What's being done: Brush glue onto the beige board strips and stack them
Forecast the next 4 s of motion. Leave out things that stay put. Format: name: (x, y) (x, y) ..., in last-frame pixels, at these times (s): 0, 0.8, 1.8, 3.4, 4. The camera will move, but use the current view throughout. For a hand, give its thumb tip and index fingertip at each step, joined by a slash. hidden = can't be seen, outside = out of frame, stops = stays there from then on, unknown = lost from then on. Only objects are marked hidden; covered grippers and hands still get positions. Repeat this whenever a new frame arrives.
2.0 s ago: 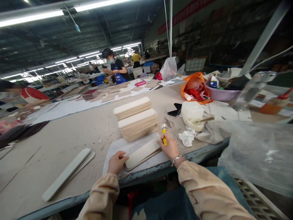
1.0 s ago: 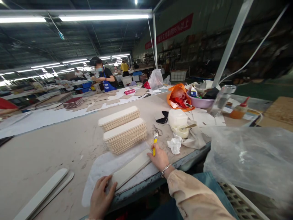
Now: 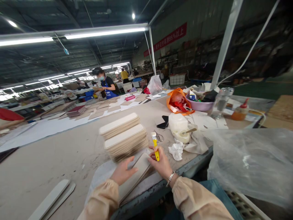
yellow-handled glue brush: (156, 150) (164, 146) (168, 145) (160, 140) (148, 122)
cream rounded board strip: (135, 175) (148, 174) (149, 173) (133, 166) (126, 135)
left hand: (136, 168)/(136, 160) (145, 162)/(148, 170) (141, 200)/(139, 188) unknown
right hand: (150, 158)/(155, 153) (156, 152)/(163, 149) (159, 149)/(167, 147) (154, 142)/(159, 141) (141, 124)/(146, 123)

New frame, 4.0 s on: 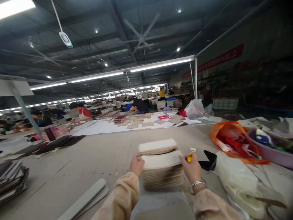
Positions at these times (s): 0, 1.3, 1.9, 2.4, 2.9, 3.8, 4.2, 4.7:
yellow-handled glue brush: (190, 157) (221, 206) (224, 208) (222, 206) (222, 206) (219, 205) (220, 205) (222, 205)
left hand: (142, 162)/(140, 155) (127, 191)/(127, 192) (143, 158)/(140, 164) (144, 160)/(140, 163) (143, 160)/(140, 163) (143, 166)/(137, 161) (144, 168)/(142, 162) (145, 168)/(144, 165)
right hand: (181, 156)/(187, 157) (213, 216)/outside (216, 217)/outside (216, 215)/(221, 219) (215, 215)/(220, 219) (213, 217)/(220, 219) (214, 216)/(219, 218) (215, 215)/(219, 217)

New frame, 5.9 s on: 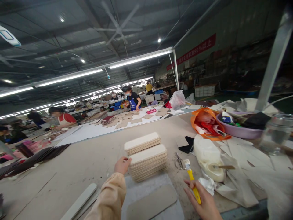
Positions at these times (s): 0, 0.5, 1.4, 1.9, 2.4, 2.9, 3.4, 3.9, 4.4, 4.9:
yellow-handled glue brush: (192, 180) (192, 179) (191, 180) (191, 180) (164, 200) (138, 208) (157, 196) (172, 191) (144, 211) (173, 197)
left hand: (130, 158)/(129, 161) (130, 158)/(129, 160) (149, 170)/(150, 169) (136, 194)/(137, 188) outside outside outside outside stops

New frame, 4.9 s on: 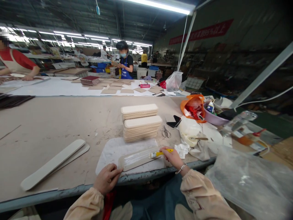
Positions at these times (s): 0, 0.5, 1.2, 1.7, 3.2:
yellow-handled glue brush: (161, 153) (155, 157) (142, 162) (166, 154) (171, 154)
right hand: (162, 150)/(160, 153) (156, 161)/(154, 162) (144, 162)/(141, 163) (168, 154)/(165, 154) (172, 154)/(168, 154)

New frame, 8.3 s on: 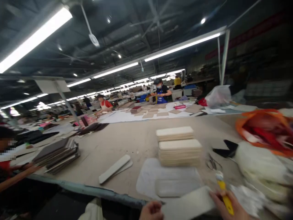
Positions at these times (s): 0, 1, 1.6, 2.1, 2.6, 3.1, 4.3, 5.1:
yellow-handled glue brush: (224, 192) (207, 178) (207, 180) (209, 179) (214, 174) (218, 175) (222, 176) (220, 178)
cream rounded board strip: (189, 205) (176, 184) (176, 184) (176, 183) (178, 184) (189, 184) (192, 193) (190, 195)
left hand: (162, 208)/(159, 205) (158, 180)/(156, 178) (158, 181)/(156, 178) (159, 181)/(156, 179) (172, 176)/(169, 168) (189, 177)/(185, 180) (181, 208)/(181, 200) (180, 210)/(179, 199)
right hand: (211, 193)/(218, 195) (201, 181)/(202, 179) (200, 184)/(204, 180) (203, 186)/(204, 179) (203, 179)/(212, 179) (206, 178)/(216, 180) (212, 179)/(221, 181) (210, 178)/(218, 181)

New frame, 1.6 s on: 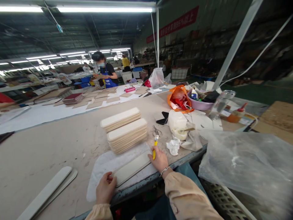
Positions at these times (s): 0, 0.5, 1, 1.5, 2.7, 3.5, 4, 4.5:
yellow-handled glue brush: (155, 150) (156, 149) (157, 145) (160, 144) (162, 143) (161, 145) (162, 145) (161, 142)
cream rounded board strip: (133, 167) (132, 167) (132, 169) (141, 164) (144, 170) (143, 172) (143, 173) (139, 168)
left hand: (115, 176)/(112, 174) (115, 176)/(113, 175) (126, 165)/(124, 157) (141, 157)/(138, 162) (136, 191)/(137, 181) (135, 193)/(135, 181) (136, 194)/(135, 183) (125, 181)/(124, 178)
right hand: (151, 155)/(152, 151) (152, 156)/(152, 151) (150, 154)/(156, 150) (152, 152)/(159, 149) (156, 149)/(162, 147) (155, 149)/(160, 148) (156, 148)/(161, 148) (156, 144)/(160, 144)

